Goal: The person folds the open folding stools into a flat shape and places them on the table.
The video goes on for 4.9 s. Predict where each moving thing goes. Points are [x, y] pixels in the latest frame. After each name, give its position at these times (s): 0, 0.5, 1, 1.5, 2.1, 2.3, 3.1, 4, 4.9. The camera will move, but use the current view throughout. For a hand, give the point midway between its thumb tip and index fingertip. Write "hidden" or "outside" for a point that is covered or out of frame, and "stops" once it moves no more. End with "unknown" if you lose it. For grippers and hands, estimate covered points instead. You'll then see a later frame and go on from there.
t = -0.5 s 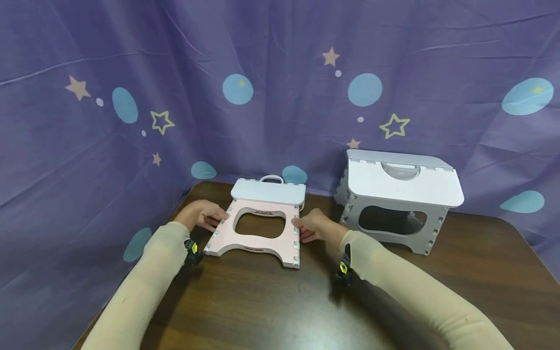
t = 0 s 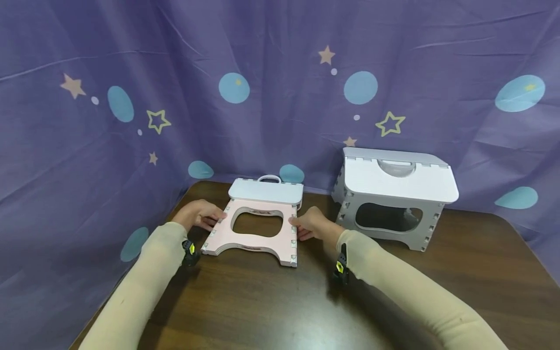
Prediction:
left hand: [217, 217] [219, 217] [219, 218] [218, 218] [217, 218] [218, 218] [258, 179] [319, 176] [331, 189]
right hand: [286, 224] [285, 224] [285, 224] [285, 225] [285, 225] [286, 225] [296, 187] [433, 142] [455, 194]

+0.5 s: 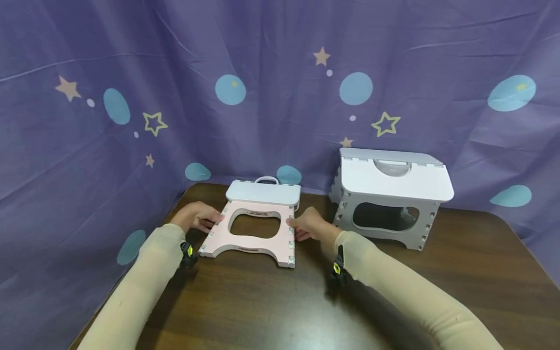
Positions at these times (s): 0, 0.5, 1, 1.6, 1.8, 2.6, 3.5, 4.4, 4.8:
left hand: [216, 219] [216, 220] [216, 220] [215, 220] [215, 219] [255, 181] [315, 176] [328, 190] [328, 194]
right hand: [283, 225] [283, 225] [283, 225] [282, 226] [284, 226] [293, 188] [428, 142] [450, 193] [434, 204]

